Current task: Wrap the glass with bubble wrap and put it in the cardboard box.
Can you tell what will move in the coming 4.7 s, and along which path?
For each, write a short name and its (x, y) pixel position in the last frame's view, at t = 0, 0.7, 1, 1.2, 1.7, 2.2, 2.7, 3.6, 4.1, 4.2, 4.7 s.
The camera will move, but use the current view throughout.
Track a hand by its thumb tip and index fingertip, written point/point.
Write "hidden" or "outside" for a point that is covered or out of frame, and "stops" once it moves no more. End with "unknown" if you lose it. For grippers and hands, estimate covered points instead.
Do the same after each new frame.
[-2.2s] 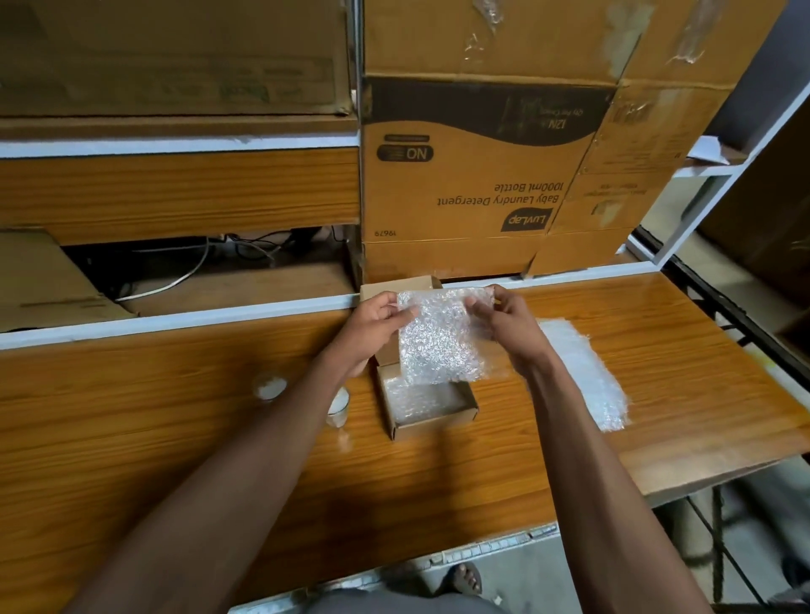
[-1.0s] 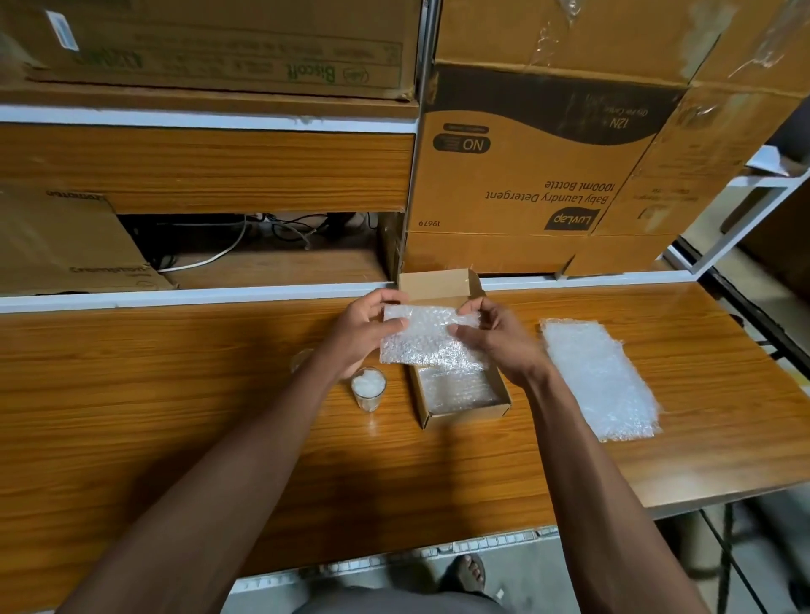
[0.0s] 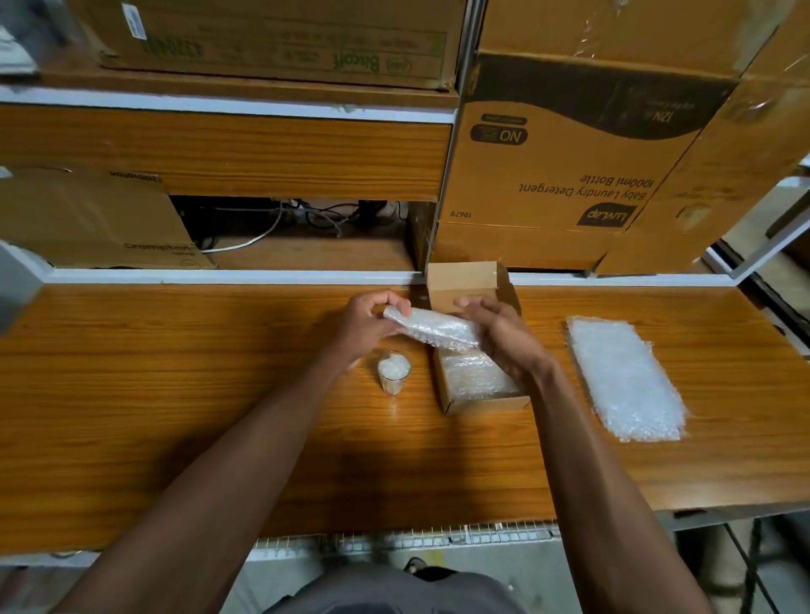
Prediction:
bubble wrap sheet: (433, 328) (439, 337) (436, 326) (417, 327) (376, 322) (350, 319) (328, 321) (340, 343) stops
left hand: (403, 325)/(408, 313) (432, 336)/(425, 319) (428, 322)/(425, 307) (405, 323)/(409, 310) (364, 321)/(375, 299) (356, 340)/(356, 303) (333, 338)/(331, 312) (336, 359)/(342, 335) (333, 365)/(339, 342) (326, 367)/(328, 346) (335, 365)/(339, 346)
right hand: (462, 308)/(454, 312) (452, 338)/(453, 334) (445, 327)/(449, 330) (434, 321)/(428, 322) (384, 316)/(382, 313) (359, 323)/(375, 302) (360, 342)/(365, 313) (331, 357)/(347, 330) stops

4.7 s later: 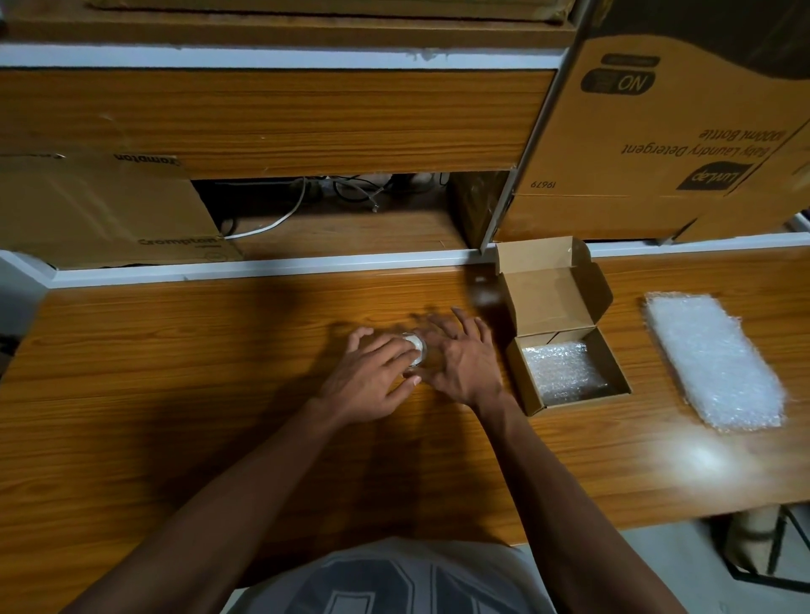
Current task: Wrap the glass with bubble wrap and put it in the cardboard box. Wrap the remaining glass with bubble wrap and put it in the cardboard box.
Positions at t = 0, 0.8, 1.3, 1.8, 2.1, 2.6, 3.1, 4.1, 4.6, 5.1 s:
bubble wrap sheet: (413, 347) (413, 347) (409, 349) (412, 345) (411, 352) (410, 348) (408, 349) (405, 353) (413, 353) (434, 357)
small clear glass: (413, 352) (413, 354) (409, 354) (412, 352) (411, 357) (410, 354) (408, 355) (405, 360) (413, 357) (434, 359)
small clear glass: hidden hidden hidden hidden hidden hidden hidden hidden (466, 374) (488, 368)
left hand: (415, 376)/(413, 351) (416, 382)/(418, 350) (406, 381)/(404, 359) (419, 388)/(418, 354) (415, 378)/(414, 345) (415, 391)/(413, 354) (409, 383)/(406, 361) (403, 379)/(403, 336) (411, 374)/(409, 331) (428, 378)/(438, 335)
right hand: (411, 371)/(416, 329) (408, 368)/(417, 331) (406, 372)/(413, 330) (409, 371)/(414, 328) (409, 371)/(413, 327) (410, 372)/(413, 327) (410, 372)/(415, 327) (415, 377)/(433, 317) (465, 393)/(475, 343) (481, 377)/(498, 339)

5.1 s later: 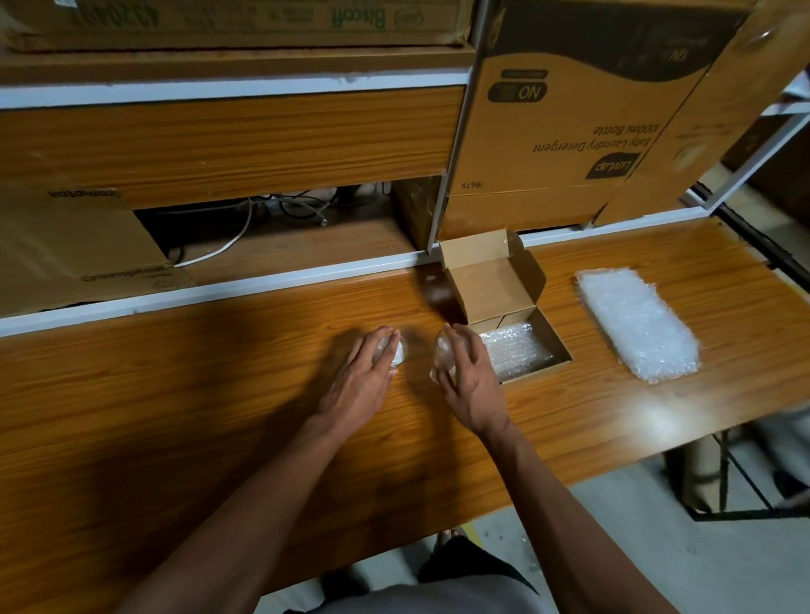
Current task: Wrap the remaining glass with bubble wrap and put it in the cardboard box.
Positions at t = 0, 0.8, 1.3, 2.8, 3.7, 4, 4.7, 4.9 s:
bubble wrap sheet: (394, 351) (512, 354) hidden (495, 355) stops
small clear glass: (394, 353) (512, 355) (514, 360) (495, 355) stops
small clear glass: (444, 354) (532, 336) (520, 343) (525, 344) stops
left hand: (391, 372)/(394, 331) (499, 354)/(535, 328) (504, 358)/(540, 338) (503, 369)/(503, 321) (514, 367)/(501, 323) (556, 336)/(557, 321) (622, 311)/(601, 284) (620, 306)/(599, 278)
right hand: (438, 363)/(448, 326) (532, 340)/(528, 310) (531, 341)/(520, 320) (545, 359)/(527, 313) (544, 344)/(536, 310) (581, 335)/(574, 319) (646, 328)/(642, 306) (640, 328)/(638, 308)

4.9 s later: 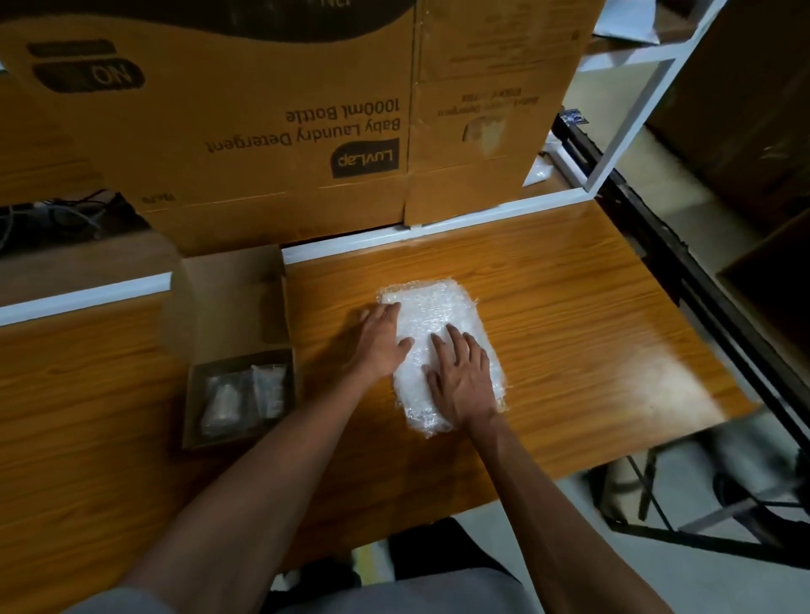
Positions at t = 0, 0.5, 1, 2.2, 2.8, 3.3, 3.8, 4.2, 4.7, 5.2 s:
bubble wrap sheet: (439, 351) (433, 355) (437, 353) (432, 346) (361, 324) (297, 346) (255, 365) (238, 354) (232, 354) (228, 355)
left hand: (411, 335)/(395, 299) (405, 344)/(403, 319) (402, 342)/(397, 314) (414, 337)/(406, 326) (335, 334)/(342, 321) (228, 346)/(260, 356) (187, 359)/(213, 368) (199, 366)/(191, 330) (168, 353)/(186, 342) (184, 347)/(187, 340)
right hand: (428, 365)/(438, 336) (445, 336)/(472, 314) (452, 319)/(458, 320) (442, 332)/(426, 319) (383, 329)/(393, 329) (345, 329)/(316, 328) (285, 346)/(276, 331) (274, 333)/(275, 296) (259, 345)/(278, 315) (232, 321)/(269, 302)

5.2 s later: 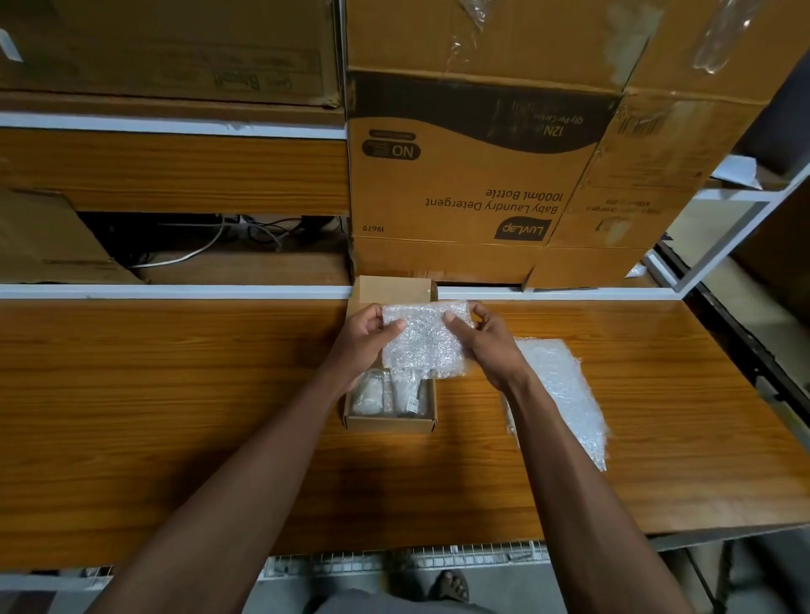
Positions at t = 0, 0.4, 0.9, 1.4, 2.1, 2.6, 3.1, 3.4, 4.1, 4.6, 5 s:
bubble wrap sheet: (425, 339) (421, 340) (420, 348) (415, 343) (409, 341) (408, 337) (404, 335) (396, 335) (390, 335) (386, 371) (390, 385)
left hand: (405, 324)/(402, 321) (399, 341)/(395, 316) (371, 351)/(392, 341) (381, 327)/(389, 324) (380, 339)/(393, 331) (386, 336)/(385, 329) (382, 340)/(383, 328) (376, 343)/(380, 331) (390, 336)/(383, 333) (384, 363)/(376, 351) (388, 376)/(386, 353)
right hand: (444, 313)/(453, 310) (440, 336)/(451, 337) (458, 339)/(440, 340) (432, 342)/(437, 327) (433, 339)/(430, 337) (428, 333)/(428, 329) (428, 336)/(424, 330) (425, 339)/(418, 334) (404, 346)/(411, 342) (410, 395)/(410, 364) (419, 404)/(418, 371)

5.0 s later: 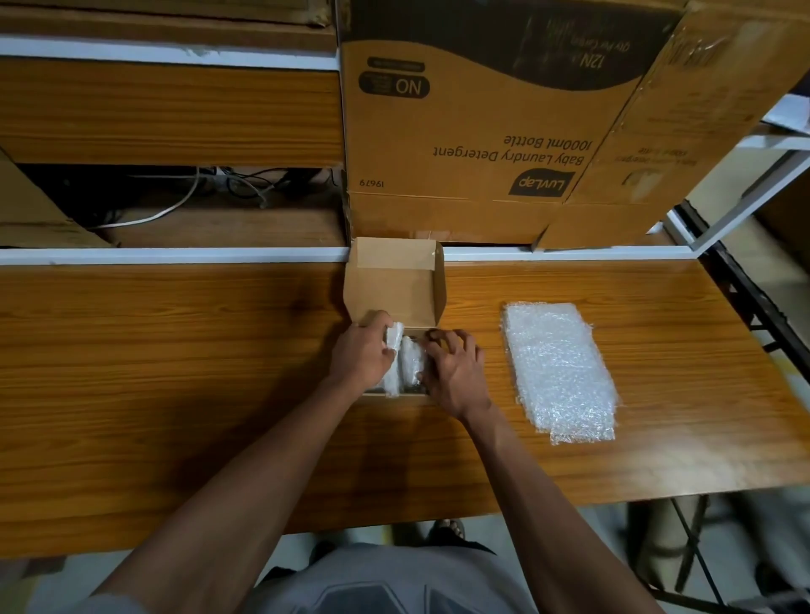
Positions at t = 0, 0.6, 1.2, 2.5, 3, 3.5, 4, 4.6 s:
left hand: (392, 349)/(389, 325) (397, 361)/(396, 338) (402, 370)/(395, 340) (405, 384)/(398, 343) (395, 376)/(395, 368) (395, 371)/(396, 355) (398, 382)/(397, 381) (497, 362)/(502, 352)
right hand: (426, 378)/(424, 343) (424, 382)/(422, 344) (427, 381)/(427, 347) (416, 381)/(417, 341) (414, 378)/(417, 340) (416, 380)/(415, 337) (412, 381)/(414, 340) (520, 379)/(518, 357)

